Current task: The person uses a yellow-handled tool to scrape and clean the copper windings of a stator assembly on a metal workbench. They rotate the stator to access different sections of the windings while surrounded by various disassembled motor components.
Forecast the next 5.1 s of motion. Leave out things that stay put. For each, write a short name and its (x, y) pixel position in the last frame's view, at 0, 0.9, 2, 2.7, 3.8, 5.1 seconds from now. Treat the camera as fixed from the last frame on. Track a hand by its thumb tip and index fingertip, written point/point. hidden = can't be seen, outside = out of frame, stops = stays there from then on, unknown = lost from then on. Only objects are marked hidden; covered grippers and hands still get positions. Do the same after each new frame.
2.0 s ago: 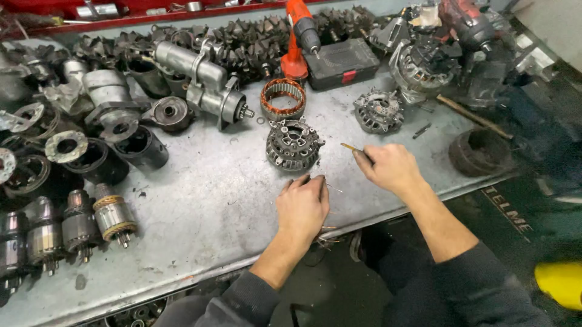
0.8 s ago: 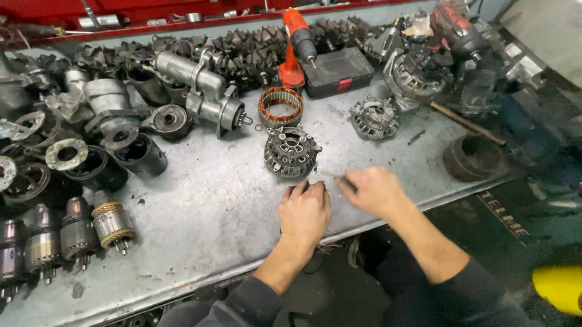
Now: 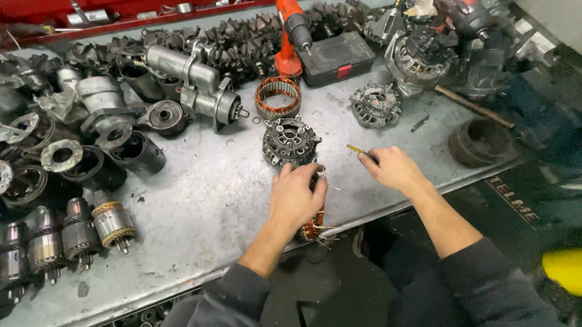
yellow scraping tool: (361, 153) (331, 160) (355, 141) (332, 169) (325, 163) (337, 155)
left hand: (322, 180)/(321, 170) (315, 171)/(316, 166) (318, 179)/(321, 172) (321, 178)/(322, 172) (310, 178)/(309, 169) (310, 180)/(311, 172)
right hand: (361, 157)/(371, 163) (331, 163)/(346, 165) (353, 144)/(363, 149) (335, 172)/(345, 172) (327, 166)/(339, 168) (337, 158)/(349, 163)

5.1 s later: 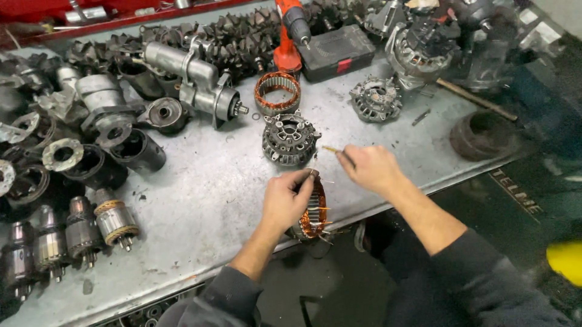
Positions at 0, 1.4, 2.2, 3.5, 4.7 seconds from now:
yellow scraping tool: (338, 153) (344, 146) (334, 157) (324, 165) (333, 157)
copper-wound stator ring with wire leads: (310, 211) (309, 215) (312, 212) (314, 217) (317, 221)
left hand: (311, 179)/(312, 171) (320, 178)/(326, 164) (316, 176)/(314, 170) (311, 179)/(310, 175) (314, 181)/(314, 176)
right hand: (338, 156)/(350, 160) (345, 154)/(351, 157) (337, 161)/(347, 163) (325, 168)/(340, 169) (337, 161)/(349, 161)

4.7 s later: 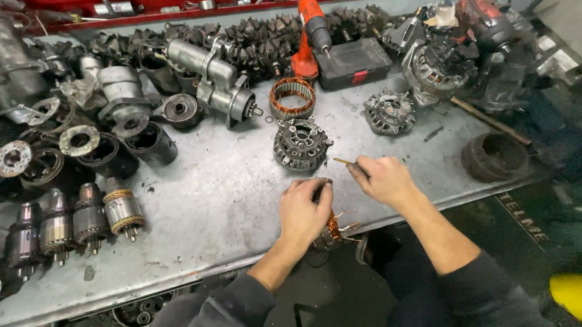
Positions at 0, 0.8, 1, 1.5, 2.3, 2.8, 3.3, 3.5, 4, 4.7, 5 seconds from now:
yellow scraping tool: (346, 163) (352, 158) (350, 162) (351, 162) (348, 176) (360, 161) (348, 165) (358, 162) (344, 165) (332, 174) (336, 168)
copper-wound stator ring with wire leads: (326, 227) (319, 218) (321, 220) (335, 221) (336, 226) (336, 227) (335, 226) (320, 213) (312, 202) stops
left hand: (328, 187)/(327, 182) (318, 182)/(317, 172) (323, 186)/(319, 175) (337, 200)/(318, 178) (341, 195)/(338, 195) (339, 195)/(336, 199) (332, 193)/(326, 200) (316, 186)/(310, 192) (330, 188)/(326, 181) (317, 188)/(323, 175) (319, 188)/(324, 178)
right hand: (350, 168)/(362, 169) (357, 163)/(364, 168) (357, 166)/(361, 170) (358, 166)/(361, 171) (351, 181)/(357, 180) (362, 164)/(374, 169) (352, 170)/(365, 172) (363, 166)/(374, 169) (349, 169)/(353, 172) (337, 177)/(349, 178) (339, 170)/(351, 172)

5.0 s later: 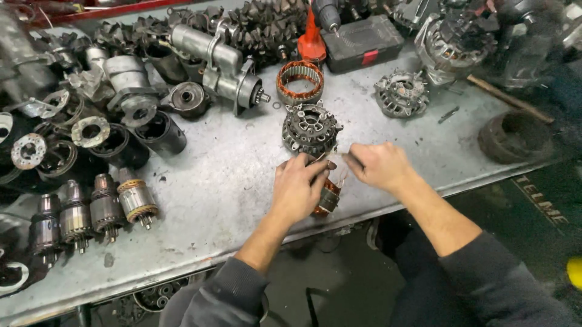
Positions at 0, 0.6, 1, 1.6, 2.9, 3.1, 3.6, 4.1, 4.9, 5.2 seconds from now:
right hand: (346, 156)/(359, 158) (354, 150)/(367, 153) (353, 157)/(369, 160) (355, 159)/(370, 161) (352, 163)/(367, 164) (348, 170)/(364, 169) (349, 168)/(363, 169) (350, 166)/(364, 167) (357, 157)/(366, 160) (354, 158)/(361, 159)

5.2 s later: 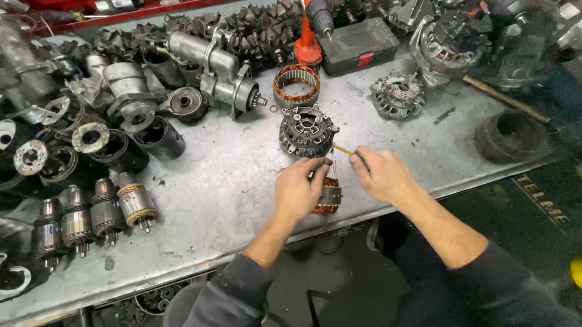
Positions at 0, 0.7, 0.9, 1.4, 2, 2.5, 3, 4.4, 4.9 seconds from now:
yellow scraping tool: (347, 153) (338, 157) (335, 163) (337, 162) (364, 136) (351, 163) (346, 167) (334, 169) (347, 157)
copper-wound stator ring with wire leads: (324, 194) (325, 197) (325, 199) (325, 197) (327, 196) (322, 195) (322, 197) (312, 193) (306, 201)
left hand: (325, 166)/(325, 162) (326, 169)/(324, 166) (326, 172)/(326, 168) (326, 169)/(323, 166) (331, 175)/(329, 172) (343, 172)/(335, 182) (344, 179)/(339, 175) (319, 168)/(310, 167) (319, 193)/(319, 181)
right hand: (352, 158)/(359, 160) (339, 162)/(355, 164) (340, 168)/(355, 168) (340, 165)/(355, 168) (366, 143)/(375, 149) (355, 166)/(369, 168) (353, 172)/(365, 173) (318, 215)/(329, 176) (332, 184)/(341, 164)

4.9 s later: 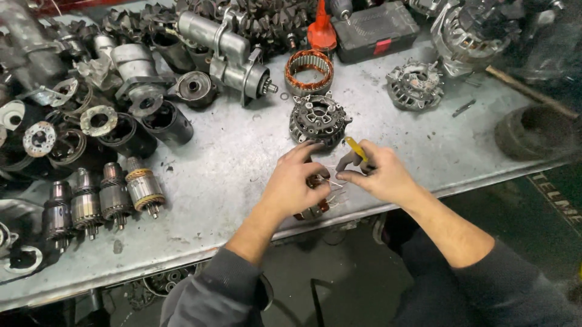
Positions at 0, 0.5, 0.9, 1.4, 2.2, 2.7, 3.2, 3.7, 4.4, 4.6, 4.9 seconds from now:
yellow scraping tool: (357, 150) (355, 152) (351, 155) (346, 154) (324, 160) (331, 156) (332, 159) (350, 140) (351, 152) stops
copper-wound stator ring with wire leads: (312, 195) (305, 190) (304, 185) (305, 187) (303, 189) (301, 183) (299, 179) (298, 189) (326, 190) (327, 191) (316, 182)
left hand: (326, 187)/(326, 174) (307, 157)/(304, 151) (315, 165)/(309, 152) (327, 169)/(322, 164) (313, 171)/(314, 165) (325, 171)/(319, 162) (324, 172)/(320, 163) (298, 175)/(301, 164) (303, 152)/(305, 140) (298, 149)/(300, 140) (301, 149)/(304, 143)
right hand: (340, 178)/(351, 158) (337, 173)/(343, 152) (333, 174)/(341, 155) (330, 171)/(341, 158) (330, 166)/(347, 167) (337, 163)/(358, 166) (339, 168)/(356, 169) (348, 147)/(352, 157) (344, 165)/(339, 167) (346, 169)/(343, 169) (338, 171)/(340, 169)

